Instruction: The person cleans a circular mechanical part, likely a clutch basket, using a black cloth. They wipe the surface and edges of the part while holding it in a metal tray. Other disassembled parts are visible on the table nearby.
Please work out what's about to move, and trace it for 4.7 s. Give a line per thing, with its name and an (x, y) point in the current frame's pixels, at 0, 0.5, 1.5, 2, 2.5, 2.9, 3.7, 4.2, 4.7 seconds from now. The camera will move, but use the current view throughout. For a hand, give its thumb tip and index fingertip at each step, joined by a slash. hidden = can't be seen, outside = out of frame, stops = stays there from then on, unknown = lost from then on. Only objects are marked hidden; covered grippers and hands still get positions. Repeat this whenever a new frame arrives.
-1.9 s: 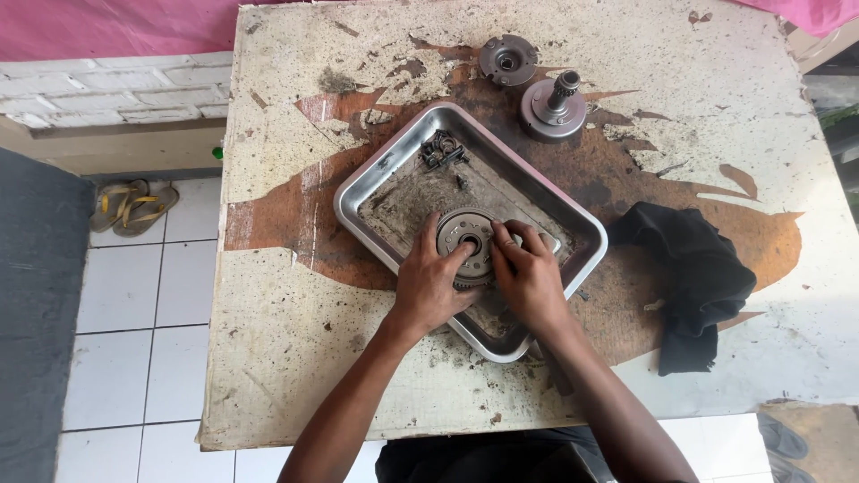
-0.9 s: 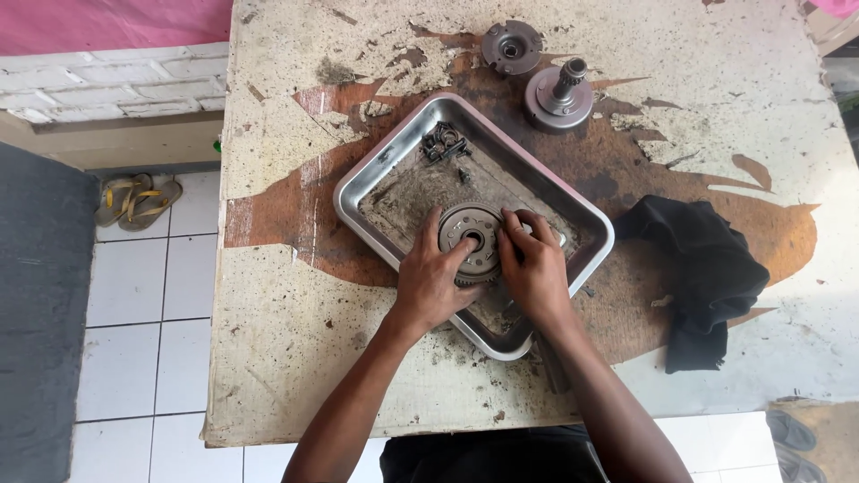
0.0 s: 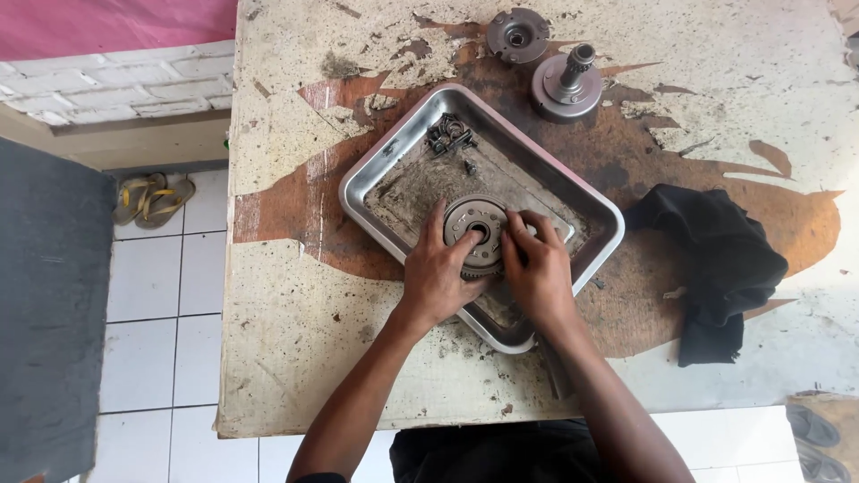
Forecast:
long-handled wire brush: (549, 353) (551, 350) (567, 341) (554, 333) (549, 325) (578, 276) (561, 339) (557, 353) (557, 351)
right hand: (503, 237)/(504, 208) (512, 232)/(510, 204) (504, 227)/(500, 201) (502, 217)/(501, 187) (498, 201)/(499, 173) (541, 195)/(540, 177) (506, 224)/(505, 199) (502, 242)/(502, 217) (503, 236)/(504, 211)

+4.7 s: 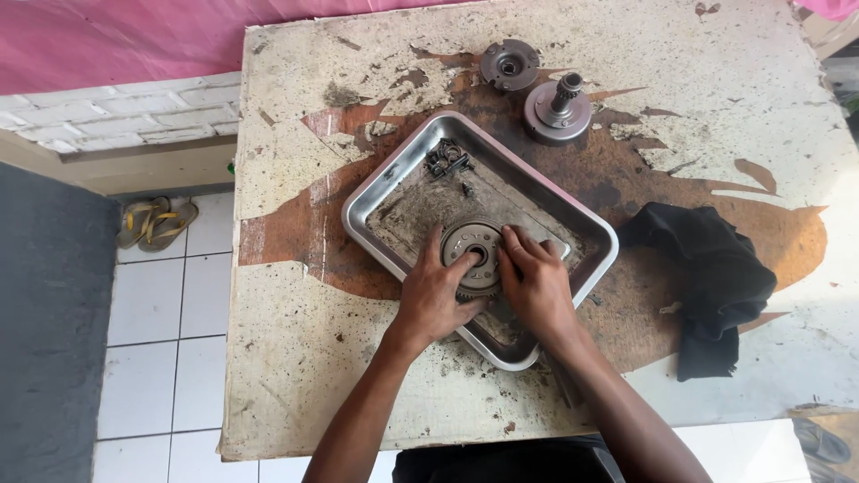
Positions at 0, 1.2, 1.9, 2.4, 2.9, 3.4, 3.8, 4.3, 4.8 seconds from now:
long-handled wire brush: (554, 368) (533, 326) (532, 343) (531, 330) (533, 313) (538, 306) (542, 332) (532, 330) (530, 315)
right hand: (500, 253)/(501, 228) (497, 206)/(499, 185) (493, 223)/(493, 205) (489, 211)/(490, 193) (496, 201)/(494, 184) (488, 198)/(487, 182) (493, 217)/(493, 197) (490, 210)/(492, 191) (493, 193)/(496, 175)

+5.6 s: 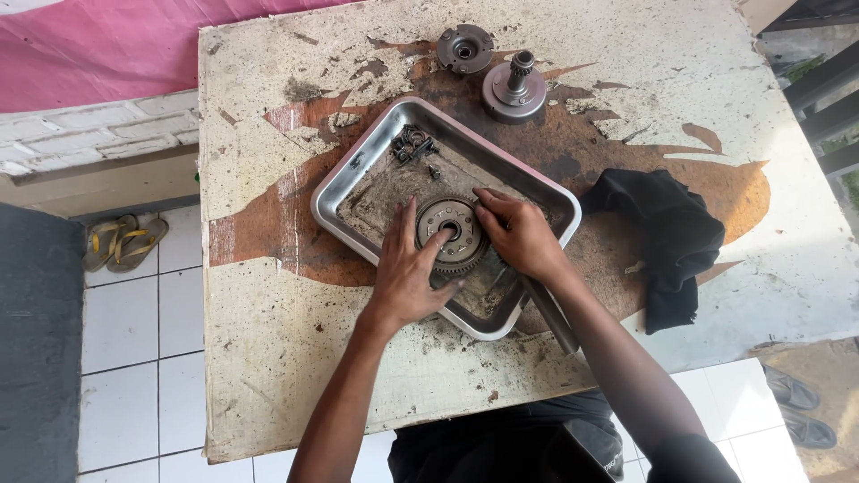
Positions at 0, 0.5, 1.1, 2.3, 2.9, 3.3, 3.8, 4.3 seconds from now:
long-handled wire brush: (536, 288) (525, 302) (534, 323) (539, 340) (527, 312) (537, 323) (539, 309) (550, 291)
right hand: (475, 213)/(469, 194) (470, 203)/(464, 181) (481, 227)/(478, 206) (488, 246)/(485, 219) (470, 210)/(466, 186) (474, 222)/(470, 196) (468, 215)/(462, 192) (508, 224)/(506, 198)

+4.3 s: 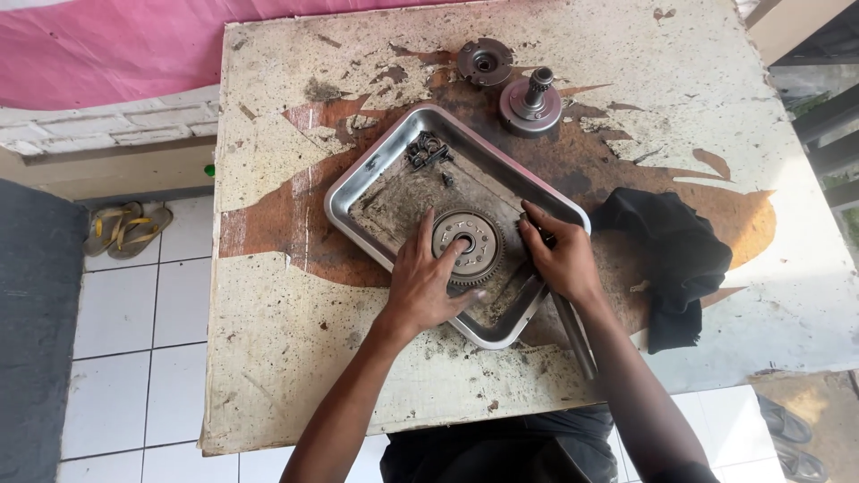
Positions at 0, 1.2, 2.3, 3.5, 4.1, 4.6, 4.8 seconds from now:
long-handled wire brush: (561, 302) (544, 287) (552, 321) (526, 272) (541, 292) (552, 298) (551, 302)
right hand: (523, 232)/(522, 207) (469, 209)/(463, 183) (486, 236)/(483, 211) (467, 192)/(464, 168) (469, 210)/(461, 188) (482, 218)/(473, 195) (474, 217)/(467, 195)

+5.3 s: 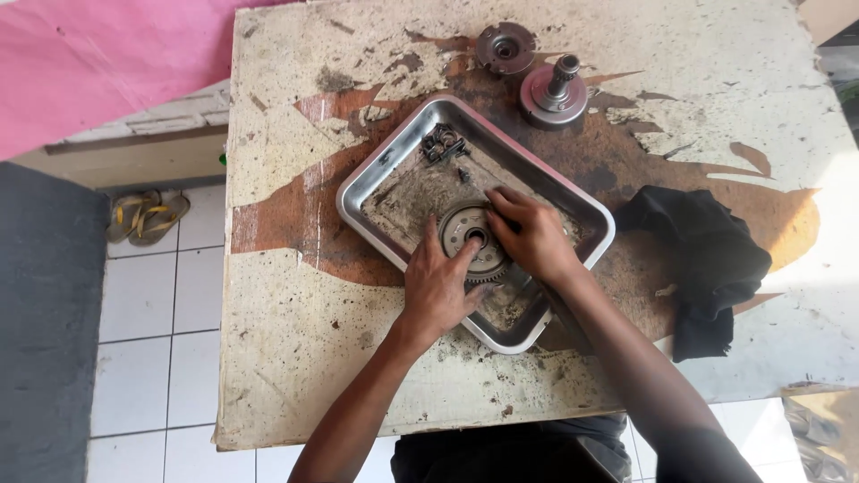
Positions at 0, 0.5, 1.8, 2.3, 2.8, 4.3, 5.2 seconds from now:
long-handled wire brush: (560, 309) (573, 231) (618, 167) stops
black cloth: (703, 258) (703, 258) (703, 258) (736, 264) (748, 292) (614, 242) (615, 234)
right hand: (486, 220)/(481, 194) (569, 151)/(558, 148) (673, 226)/(729, 180) (787, 262)/(792, 249) (697, 268)/(716, 216) (508, 264)/(503, 241) (489, 232)/(490, 210)

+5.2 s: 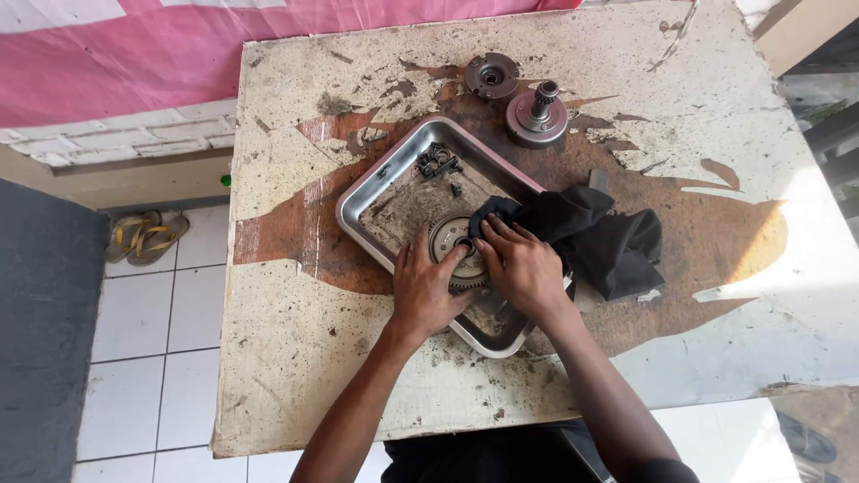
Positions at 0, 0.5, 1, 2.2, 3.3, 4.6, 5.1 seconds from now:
black cloth: (591, 237) (593, 233) (598, 244) (601, 252) (602, 247) stops
right hand: (480, 244)/(480, 224) (562, 256)/(566, 250) (512, 249)/(511, 245) (504, 267)/(509, 263) (510, 264)/(509, 263) (503, 249)/(509, 245) (503, 240)/(510, 238)

